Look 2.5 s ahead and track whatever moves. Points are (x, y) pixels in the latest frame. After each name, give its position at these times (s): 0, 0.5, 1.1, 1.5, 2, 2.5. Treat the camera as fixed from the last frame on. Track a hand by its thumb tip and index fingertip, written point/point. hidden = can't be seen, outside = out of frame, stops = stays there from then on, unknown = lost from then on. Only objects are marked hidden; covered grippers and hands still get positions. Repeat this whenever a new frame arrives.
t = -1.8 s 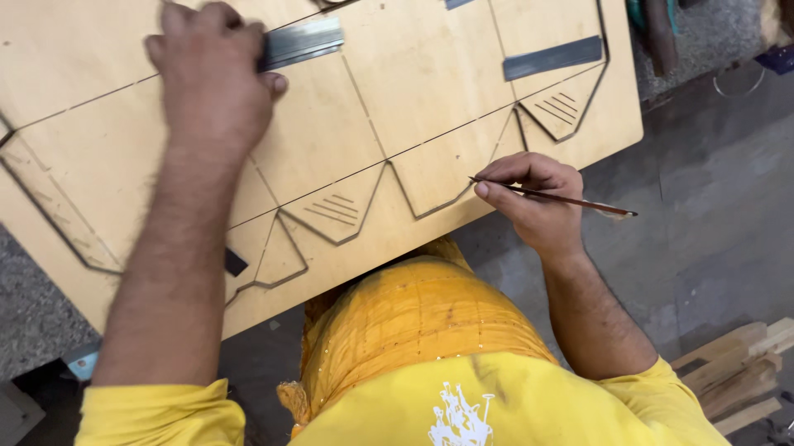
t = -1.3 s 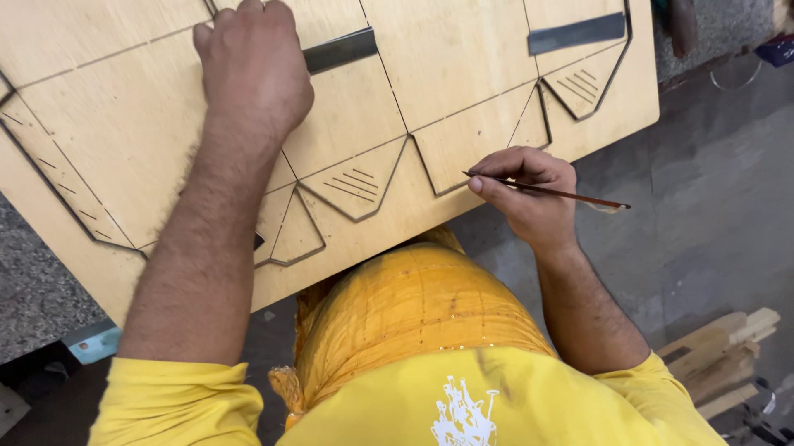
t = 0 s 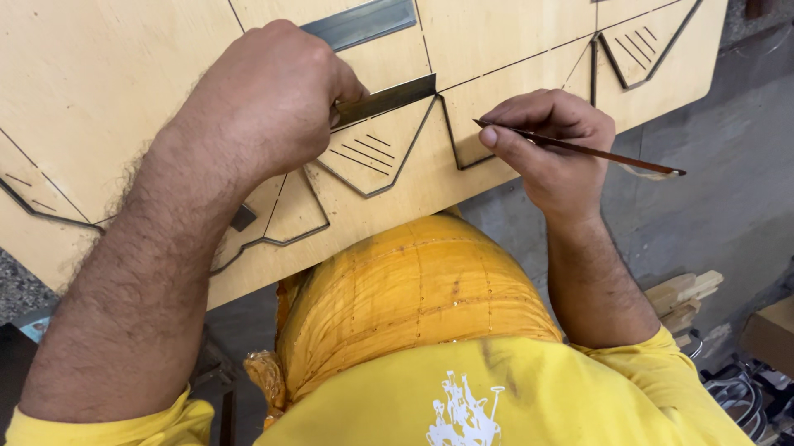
thin red-brown scribing blade with string: (579, 149) (551, 139) (605, 106) (593, 103) stops
right hand: (489, 130)/(502, 120) (464, 124)/(471, 105) (506, 105)/(520, 88) (496, 104)/(508, 87) stops

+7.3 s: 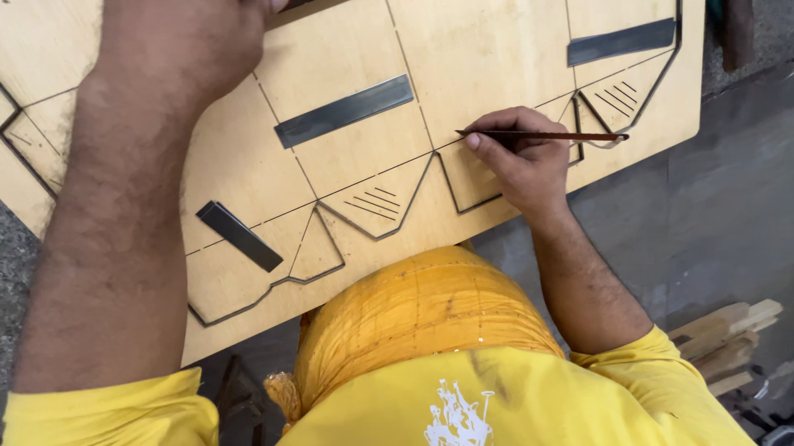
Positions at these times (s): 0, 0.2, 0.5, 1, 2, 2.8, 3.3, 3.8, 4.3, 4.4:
thin red-brown scribing blade with string: (542, 135) (536, 140) (520, 177) (573, 212) (588, 190) (582, 185) (584, 183) (581, 182) (557, 159) (554, 158)
dark steel rule strip: (620, 42) (620, 42) (620, 42) (528, 57) (469, 109) (502, 126) (485, 128) (479, 131) stops
right hand: (473, 136)/(481, 124) (465, 140)/(471, 129) (470, 168)/(478, 159) (518, 194)/(523, 188) (527, 180)/(532, 174) (520, 187)/(525, 179) (518, 186)/(523, 178) (516, 183)/(521, 176) (499, 154)/(506, 146) (497, 153)/(503, 145)

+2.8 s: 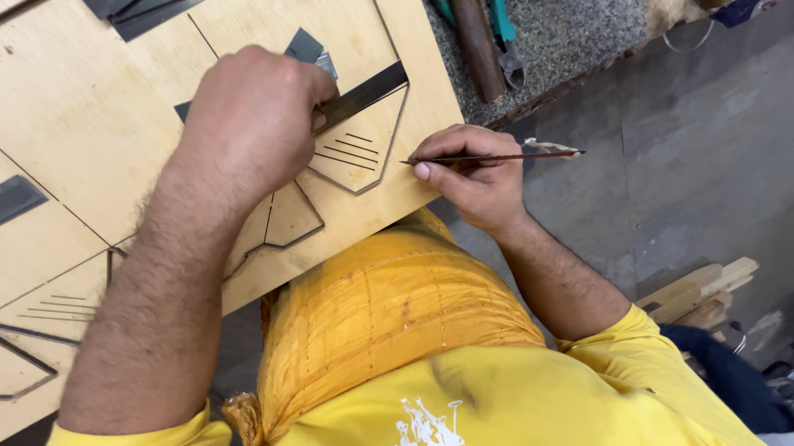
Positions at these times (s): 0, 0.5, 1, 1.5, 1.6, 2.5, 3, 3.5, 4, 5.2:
thin red-brown scribing blade with string: (493, 157) (492, 155) (488, 154) (446, 132) (443, 131) (407, 119) (408, 115) (413, 145) (482, 139) (497, 140)
dark steel rule strip: (354, 102) (342, 105) (341, 109) (343, 110) (344, 111) (340, 114) (344, 115) (344, 119) stops
left hand: (312, 116)/(326, 98) (300, 109)/(321, 94) (295, 113)/(321, 102) (304, 110)/(317, 105) (302, 111)/(316, 108) (307, 118)/(317, 112) (309, 119)/(318, 113) (314, 116)/(325, 109) (292, 116)/(314, 104) (275, 154)/(258, 140)
right hand: (421, 168)/(425, 158) (418, 167)/(422, 157) (415, 164)/(419, 155) (380, 132)/(383, 122) (377, 133)/(380, 122) (351, 136)/(351, 125) (353, 135)/(353, 124) (349, 110)/(349, 108) (398, 149)/(407, 142) (418, 151)/(429, 143)

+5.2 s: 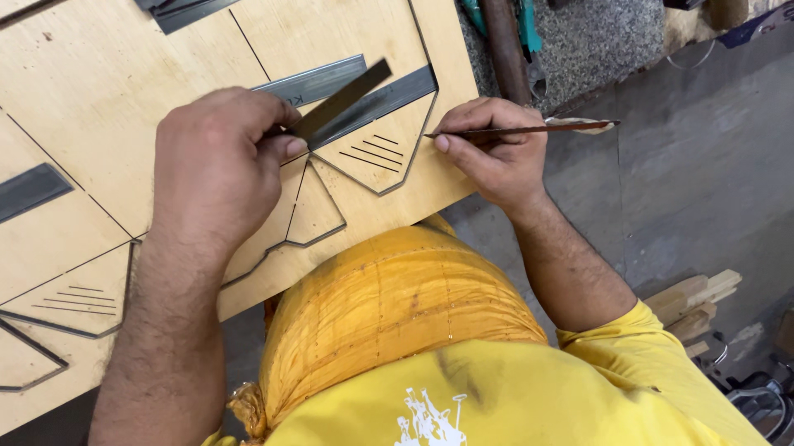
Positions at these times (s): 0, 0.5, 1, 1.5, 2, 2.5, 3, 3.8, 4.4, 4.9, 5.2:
thin red-brown scribing blade with string: (522, 130) (519, 124) (513, 121) (451, 120) (448, 120) (488, 119) (531, 117) (509, 133) (509, 131) (468, 139) (454, 132)
steel rule strip printed 23.25x0.71: (333, 108) (371, 101) (374, 101) (366, 102) (365, 100) (366, 93) (303, 32) (287, 49) stops
steel rule strip printed KUTWAVE: (304, 87) (304, 87) (304, 87) (304, 87) (304, 87) (304, 87) (304, 87) (293, 109) (360, 111) (364, 104) (354, 110)
left hand: (302, 131)/(287, 116) (346, 122)/(337, 109) (346, 121)/(341, 114) (333, 112)/(340, 120) (337, 112)/(343, 120) (323, 104)/(339, 123) (281, 72)/(254, 28) (267, 130)/(238, 111) (333, 132)/(327, 125) (333, 126)/(336, 126) (330, 127)/(339, 131)
right hand: (442, 138)/(453, 131) (439, 134)/(449, 127) (430, 128)/(439, 120) (390, 126)/(391, 114) (384, 126)/(390, 114) unknown

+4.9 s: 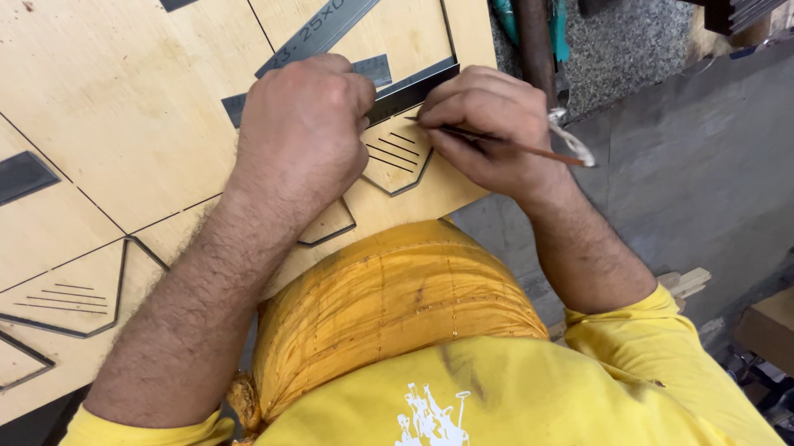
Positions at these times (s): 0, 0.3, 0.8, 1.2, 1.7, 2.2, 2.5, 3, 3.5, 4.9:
thin red-brown scribing blade with string: (499, 141) (484, 132) (481, 137) (526, 134) (587, 131) (549, 148) (547, 141) (547, 144) (545, 147) (482, 150)
steel rule strip printed 23.25x0.71: (316, 33) (316, 33) (316, 33) (316, 33) (316, 33) (352, 48) (333, 39) (321, 40) stops
steel rule strip printed KUTWAVE: (399, 99) (389, 105) (390, 107) (398, 107) (407, 134) (418, 119) stops
grey steel rule strip: (347, 77) (347, 77) (347, 77) (347, 77) (347, 77) (347, 77) (347, 77) (323, 100) (400, 113) (390, 113)
left hand: (353, 118)/(356, 118) (350, 119)/(359, 123) (349, 116)/(361, 123) (343, 112)/(363, 121) (350, 114)/(322, 88) (284, 69)/(263, 50) (271, 70)/(260, 46) (273, 121)/(249, 110) (351, 125)/(345, 111) (356, 124)/(353, 122)
right hand: (427, 128)/(435, 118) (410, 127)/(420, 116) (407, 128)/(417, 117) unknown

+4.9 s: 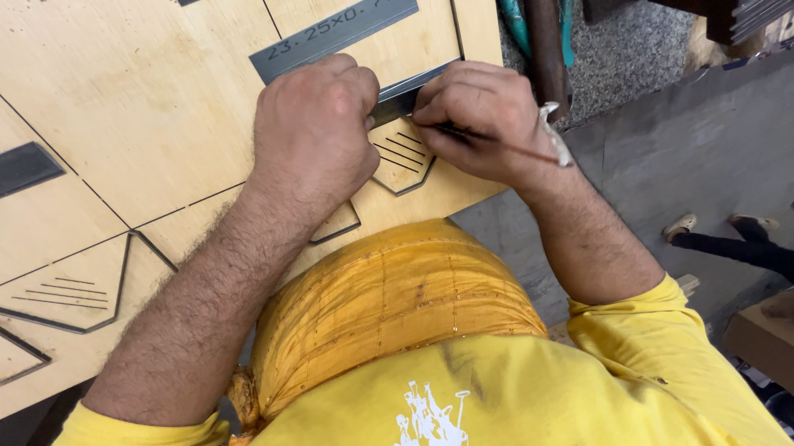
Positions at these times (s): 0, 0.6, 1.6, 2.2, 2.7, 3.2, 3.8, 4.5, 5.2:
thin red-brown scribing blade with string: (489, 141) (584, 104) (560, 140) (554, 137) (585, 123) (659, 79) (580, 133) (507, 139) (399, 176)
dark steel rule strip: (17, 170) (17, 170) (17, 170) (17, 170) (17, 170) (106, 121) (199, 97) (266, 141) (276, 146)
steel rule strip printed 23.25x0.71: (333, 32) (333, 32) (391, 28) (420, 80) (324, 207) (324, 207) (324, 207) hidden hidden
steel rule strip printed KUTWAVE: (433, 101) (433, 101) (426, 51) hidden hidden hidden hidden hidden hidden
grey steel rule strip: (397, 104) (410, 105) (414, 54) hidden hidden hidden hidden hidden hidden
left hand: (363, 116)/(360, 113) (364, 115)/(354, 111) (360, 79)/(327, 44) (358, 83)/(330, 39) (124, 93)/(75, 60) (108, 149)/(57, 133) (189, 112)/(152, 95) (244, 157)/(242, 138) (249, 164)/(249, 151)
right hand: (417, 130)/(429, 117) (488, 83)/(502, 79) (483, 121)/(493, 114) (481, 118)/(492, 113) (502, 99)/(516, 92) (579, 50)/(592, 52) (503, 101)/(515, 103) (422, 126)/(432, 120) (321, 164)/(324, 162)

